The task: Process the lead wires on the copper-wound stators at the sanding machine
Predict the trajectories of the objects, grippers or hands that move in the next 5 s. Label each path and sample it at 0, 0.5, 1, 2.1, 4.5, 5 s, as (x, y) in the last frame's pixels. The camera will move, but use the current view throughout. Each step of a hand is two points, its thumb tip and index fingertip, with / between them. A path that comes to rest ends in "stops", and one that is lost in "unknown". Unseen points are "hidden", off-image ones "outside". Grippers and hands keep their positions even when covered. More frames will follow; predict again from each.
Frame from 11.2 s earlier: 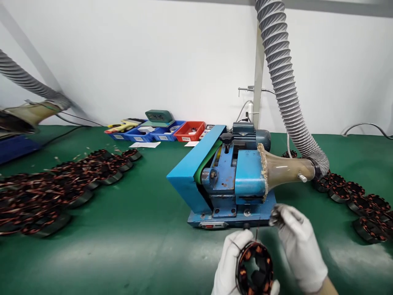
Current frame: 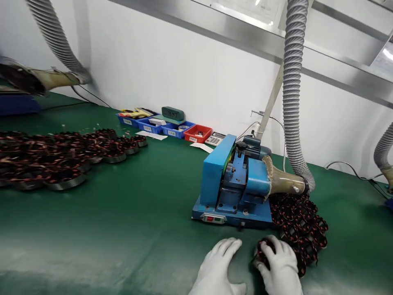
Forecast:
copper-wound stator: (266, 254) (232, 272) (234, 273) (257, 270) (265, 264) (263, 264)
left hand: (238, 291)/(238, 245) (233, 282)/(231, 252) (226, 290)/(236, 248) unknown
right hand: (256, 259)/(259, 246) (247, 258)/(241, 244) (244, 286)/(236, 271) (262, 242)/(261, 247) (269, 232)/(269, 244) (264, 236)/(265, 246)

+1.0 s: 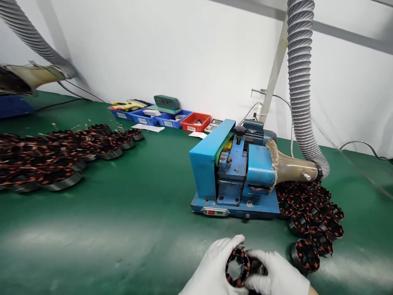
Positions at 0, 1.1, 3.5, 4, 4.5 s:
copper-wound stator: (239, 268) (261, 281) (270, 281) (267, 276) (261, 248)
right hand: (250, 281)/(241, 265) (266, 245)/(265, 251) (274, 239)/(275, 249) (269, 240)/(270, 251) (263, 231)/(258, 216)

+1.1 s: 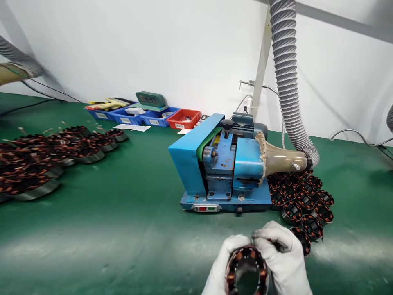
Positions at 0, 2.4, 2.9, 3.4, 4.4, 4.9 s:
copper-wound stator: (247, 274) (253, 273) (252, 268) (248, 241) (243, 220) (245, 195)
right hand: (253, 238)/(252, 244) (258, 231)/(261, 240) (254, 232)/(257, 243) (250, 224)/(247, 210) (248, 204)/(241, 202) (249, 184)/(242, 191)

